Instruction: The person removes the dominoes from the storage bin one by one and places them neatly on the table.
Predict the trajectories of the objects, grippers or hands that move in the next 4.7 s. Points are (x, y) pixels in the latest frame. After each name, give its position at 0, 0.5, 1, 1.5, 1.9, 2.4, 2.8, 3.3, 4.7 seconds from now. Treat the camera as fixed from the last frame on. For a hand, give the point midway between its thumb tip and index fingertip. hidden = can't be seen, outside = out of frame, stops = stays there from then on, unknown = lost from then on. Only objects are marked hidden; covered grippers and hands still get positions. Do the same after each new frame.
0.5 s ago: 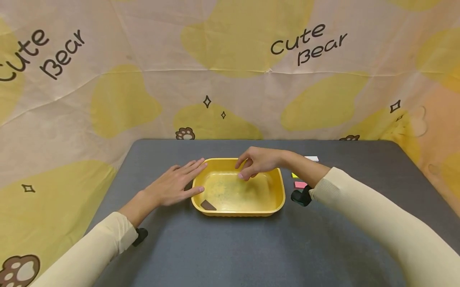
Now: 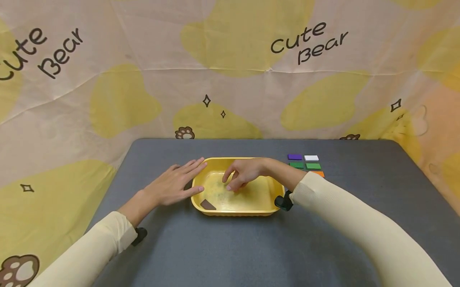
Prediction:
brown domino: (208, 205) (208, 205) (208, 205) (206, 206) (211, 206) (213, 206) (218, 205) (236, 193) (290, 186)
right hand: (223, 187) (214, 197) (207, 202) (202, 206) (203, 205) (205, 205) (210, 201) (228, 189) (292, 184)

